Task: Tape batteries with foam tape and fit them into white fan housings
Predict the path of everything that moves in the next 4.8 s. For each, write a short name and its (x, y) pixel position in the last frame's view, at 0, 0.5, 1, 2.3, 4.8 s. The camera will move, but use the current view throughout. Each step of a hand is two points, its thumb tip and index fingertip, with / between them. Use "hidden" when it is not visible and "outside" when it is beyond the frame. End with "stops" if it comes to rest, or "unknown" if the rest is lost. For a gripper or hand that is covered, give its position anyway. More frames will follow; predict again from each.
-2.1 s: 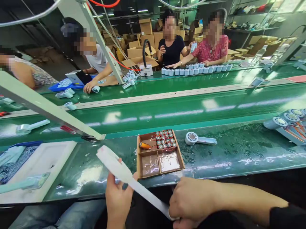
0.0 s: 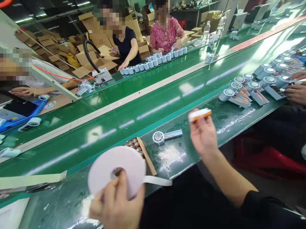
white foam tape roll: (117, 173) (116, 173) (116, 173) (116, 173) outside
white fan housing: (165, 136) (171, 138) (147, 120) (156, 117) (173, 105)
orange battery: (201, 115) (207, 121) (181, 116) hidden (178, 107)
left hand: (137, 179)/(124, 168) (173, 148)/(169, 144) (142, 121)/(144, 122) (151, 116)/(148, 115) (113, 218)/outside
right hand: (198, 120)/(202, 115) (204, 124)/(209, 114) (174, 114)/(175, 107) (154, 121)/(155, 120) (145, 161)/(145, 158)

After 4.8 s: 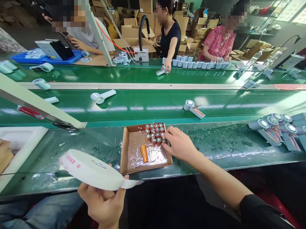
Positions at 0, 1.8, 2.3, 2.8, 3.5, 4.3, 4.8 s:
white foam tape roll: (92, 170) (76, 163) hidden hidden hidden (81, 156) (83, 160)
white fan housing: (102, 97) (102, 97) (112, 91) (153, 98) (189, 113) (192, 113) (189, 113)
orange battery: hidden hidden hidden (238, 136) (227, 107) hidden hidden
left hand: (125, 177)/(104, 175) (90, 160)/(81, 154) (109, 94)/(106, 95) (142, 104)/(148, 100) (183, 112)/(181, 110) (197, 111)/(194, 108) (91, 169)/(85, 158)

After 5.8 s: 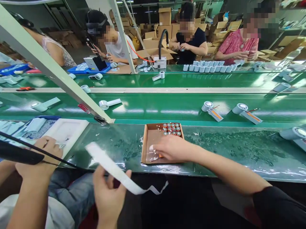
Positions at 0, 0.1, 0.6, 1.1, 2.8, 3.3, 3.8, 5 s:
white foam tape roll: (108, 163) (131, 158) (138, 155) (138, 157) (135, 134) stops
white fan housing: (109, 104) (109, 104) (109, 104) (109, 104) (124, 102) (171, 109) (204, 116) (203, 117)
orange battery: hidden hidden hidden (170, 135) hidden hidden (220, 122) hidden
left hand: (133, 170)/(117, 162) (139, 171)/(126, 160) (143, 170)/(139, 160) (141, 169)/(140, 161) (125, 104)/(119, 101) (167, 114)/(169, 111) (205, 119)/(204, 116) (170, 133)/(169, 128)
right hand: (158, 163)/(158, 161) (161, 152)/(160, 152) (159, 150)/(159, 149) (169, 143)/(172, 147) unknown

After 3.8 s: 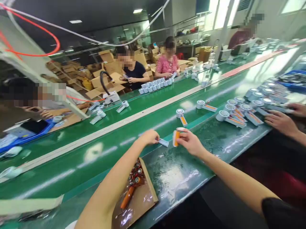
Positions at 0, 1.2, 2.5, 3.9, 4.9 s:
white foam tape roll: (72, 226) (72, 226) outside outside (66, 220)
white fan housing: (161, 141) (166, 136) (185, 114) stops
orange battery: (176, 138) hidden (190, 115) stops
orange battery: (127, 198) hidden (126, 215) (190, 148) hidden
left hand: (166, 140)/(165, 136) (125, 192)/(125, 183) outside outside (84, 165)/(79, 163)
right hand: (176, 141)/(174, 139) (169, 141)/(170, 138) (131, 203)/(133, 206) (189, 149)/(193, 142) unknown

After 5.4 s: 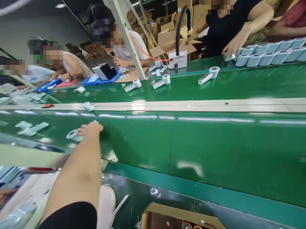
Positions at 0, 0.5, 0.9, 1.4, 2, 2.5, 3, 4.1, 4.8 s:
white foam tape roll: (106, 205) (106, 205) (106, 205) (106, 205) (106, 205) (106, 205) (104, 191) hidden outside
white fan housing: (125, 133) (199, 116) outside outside hidden hidden outside hidden hidden

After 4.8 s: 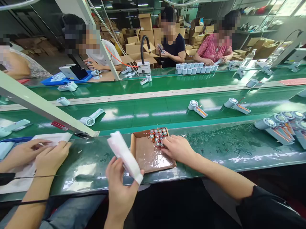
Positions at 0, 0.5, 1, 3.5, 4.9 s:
white foam tape roll: (125, 156) (128, 154) (142, 152) (102, 164) (102, 164)
white fan housing: (92, 118) (92, 118) (92, 118) (180, 121) (183, 121)
orange battery: hidden (165, 140) (170, 145) (210, 134) (192, 126)
left hand: (137, 169)/(125, 159) (131, 168)/(133, 156) (142, 168)/(147, 152) (175, 128)/(174, 127) (90, 200)/(89, 194)
right hand: (163, 149)/(167, 145) (168, 141)/(167, 138) (170, 141)/(168, 134) (209, 133)/(210, 128) (185, 125)/(190, 125)

